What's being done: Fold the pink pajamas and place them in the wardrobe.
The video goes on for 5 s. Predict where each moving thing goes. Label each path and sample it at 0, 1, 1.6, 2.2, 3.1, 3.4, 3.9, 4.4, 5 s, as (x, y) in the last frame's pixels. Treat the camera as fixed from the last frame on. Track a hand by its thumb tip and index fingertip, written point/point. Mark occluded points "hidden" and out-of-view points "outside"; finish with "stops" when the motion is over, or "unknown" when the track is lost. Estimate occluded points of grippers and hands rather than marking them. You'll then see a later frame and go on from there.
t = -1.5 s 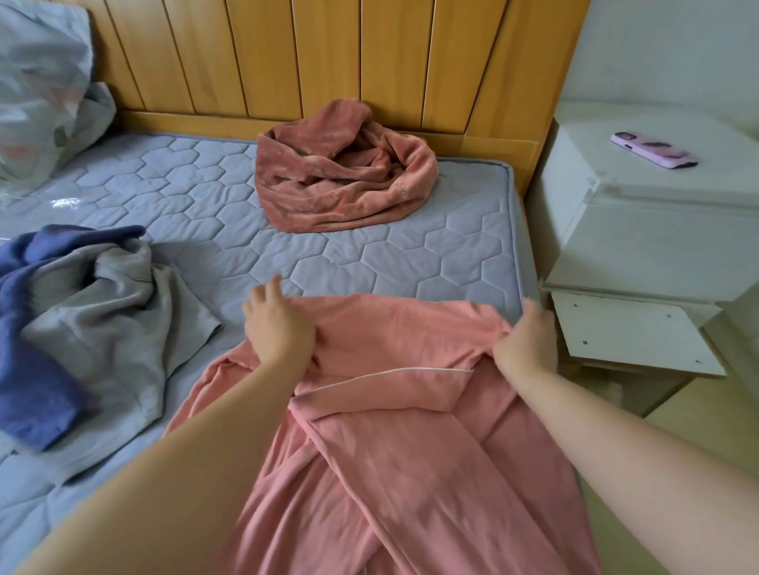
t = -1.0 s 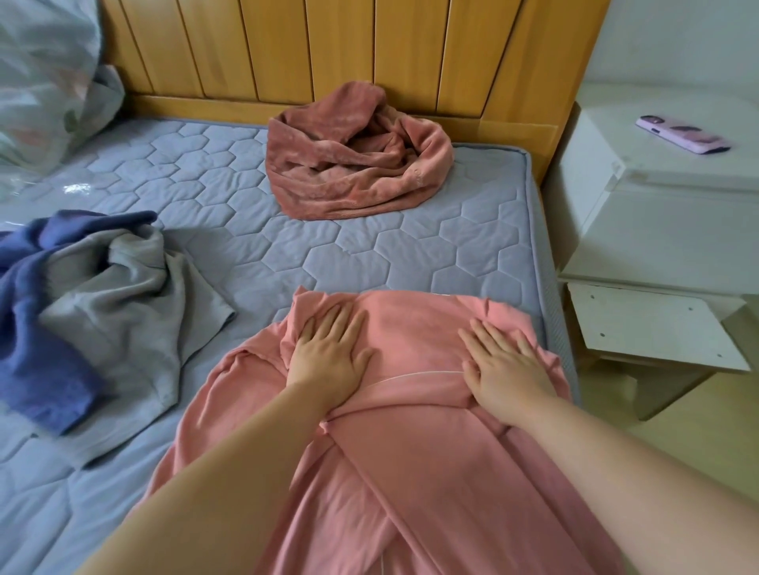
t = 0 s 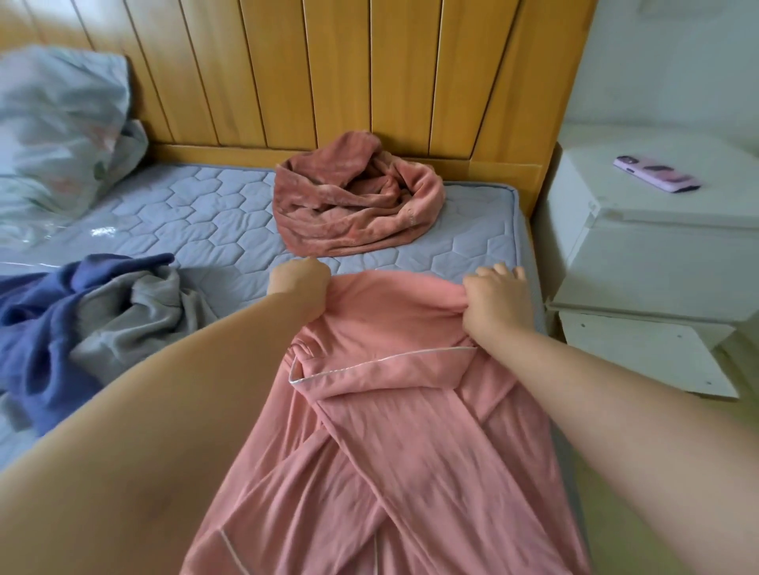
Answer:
pink pajama top: (389, 424) (388, 475) (385, 495) (382, 510) (375, 490) (374, 488) (374, 495) (371, 493) (369, 500)
left hand: (308, 284)/(314, 277) (280, 423)/(285, 410) (282, 478)/(283, 462) outside/(319, 541) (423, 488)/(406, 432) (420, 486)/(405, 437) (417, 483)/(404, 439) (417, 481)/(403, 437) (418, 493)/(406, 436)
right hand: (478, 297)/(470, 289) (505, 459)/(499, 456) (553, 497)/(544, 466) outside (547, 391)/(544, 406) (558, 400)/(556, 422) (584, 465)/(583, 482) (577, 526)/(586, 550) (530, 542)/(515, 473)

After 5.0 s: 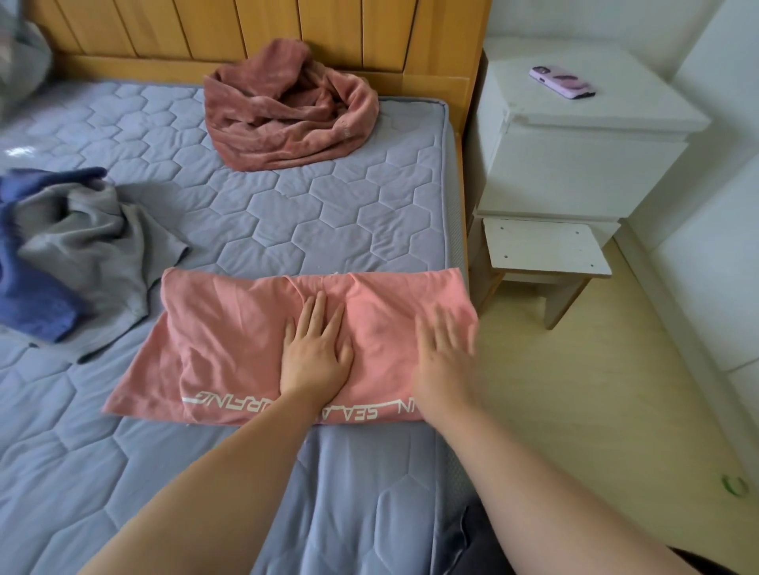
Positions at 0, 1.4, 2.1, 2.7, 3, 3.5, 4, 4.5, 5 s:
pink pajama top: (308, 346) (325, 345) (320, 352) (321, 351) (320, 352) (320, 350) (318, 346) stops
left hand: (346, 337)/(339, 305) (149, 312)/(155, 316) (299, 311)/(295, 278) (296, 312)/(294, 284) (296, 312)/(293, 283) (295, 312)/(292, 282) (300, 309)/(296, 279) (431, 390)/(425, 340) (357, 409)/(390, 348)
right hand: (426, 357)/(421, 319) (347, 366)/(334, 313) (372, 275)/(373, 272) (396, 278)/(392, 286) (410, 265)/(408, 269) (419, 267)/(434, 285) (472, 302)/(471, 314) (465, 319)/(466, 341) (459, 335)/(463, 342)

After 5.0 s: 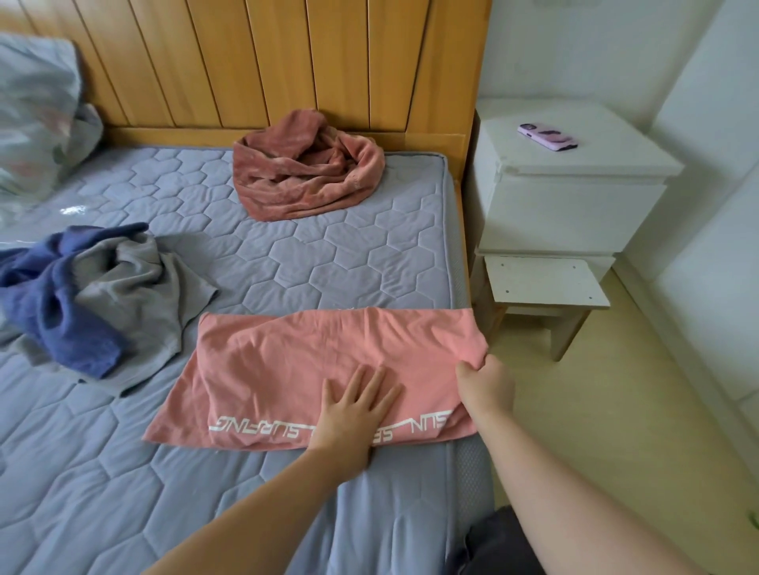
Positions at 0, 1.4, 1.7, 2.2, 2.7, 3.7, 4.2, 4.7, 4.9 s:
pink pajama top: (332, 376) (344, 379) (352, 373) (322, 384) (334, 382) (343, 392) stops
left hand: (372, 438)/(401, 379) (282, 333)/(321, 347) (336, 367)/(333, 353) (279, 420)/(289, 403) (324, 360)/(333, 334) (345, 392)/(332, 347) (345, 388)/(334, 354) stops
right hand: (464, 365)/(469, 372) (375, 342)/(373, 347) (380, 361)/(389, 340) (361, 391)/(373, 348) (380, 391)/(386, 352) (348, 291)/(362, 319) (358, 321)/(381, 319) (353, 354)/(358, 322) (361, 377)/(370, 344)

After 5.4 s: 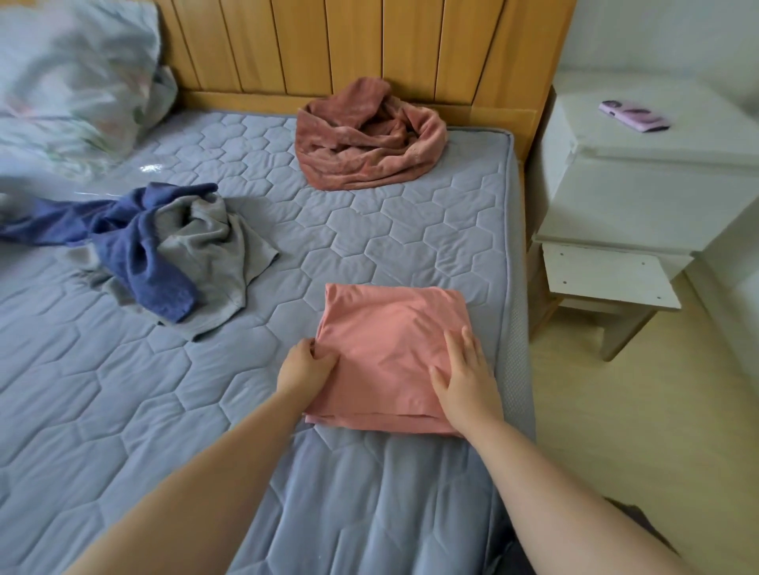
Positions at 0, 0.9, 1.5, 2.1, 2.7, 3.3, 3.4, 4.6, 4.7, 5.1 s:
pink pajama top: (391, 358) (387, 356) (424, 351) (444, 347) (443, 352) (436, 358) (434, 357) (425, 369) (421, 368) (419, 368)
left hand: (335, 352)/(317, 346) (347, 348)/(344, 357) (393, 324)/(390, 306) (447, 324)/(452, 338) (412, 358)/(441, 343) (411, 310)/(455, 301) (400, 308)/(413, 306) (379, 346)/(370, 349) (361, 331)/(348, 321) (358, 312)/(352, 329)
right hand: (431, 364)/(448, 330) (384, 326)/(397, 313) (478, 342)/(451, 349) (503, 355)/(472, 357) (456, 388)/(459, 373) (466, 380)/(472, 376) (469, 365)/(471, 362) (491, 376)/(487, 387) (493, 364)/(497, 362) (496, 349)/(494, 364)

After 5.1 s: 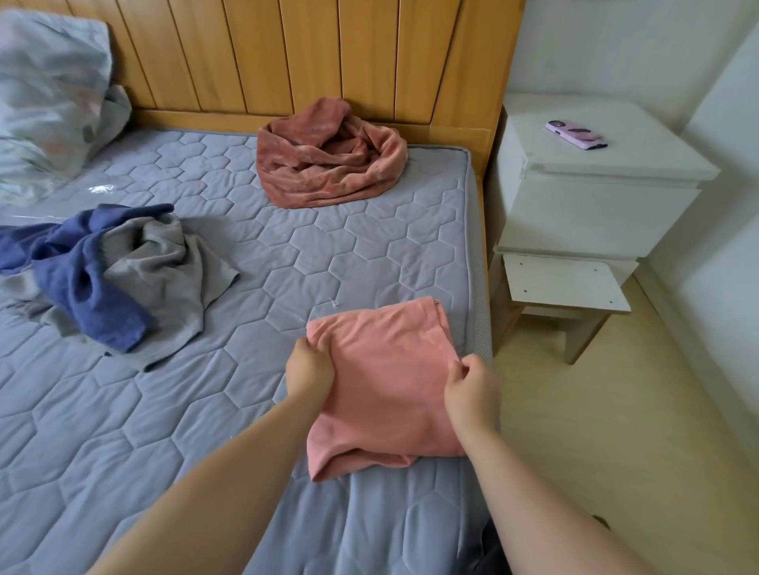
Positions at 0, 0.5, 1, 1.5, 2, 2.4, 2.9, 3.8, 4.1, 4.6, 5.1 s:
left hand: (321, 331)/(316, 349) (388, 354)/(381, 320) (384, 348)/(374, 315) (378, 363)/(375, 331) (329, 468)/(335, 454) (338, 434)/(333, 440) (340, 472)/(337, 456) (323, 412)/(319, 418) (307, 443)/(319, 444) (348, 432)/(336, 432) (367, 348)/(355, 355)
right hand: (459, 362)/(458, 377) (434, 325)/(434, 339) (449, 307)/(454, 319) (418, 364)/(422, 347) (441, 439)/(431, 439) (407, 446)/(413, 429) (413, 433)/(406, 427) (416, 400)/(412, 409) (434, 451)/(413, 430) (468, 427)/(454, 412) (435, 375)/(450, 359)

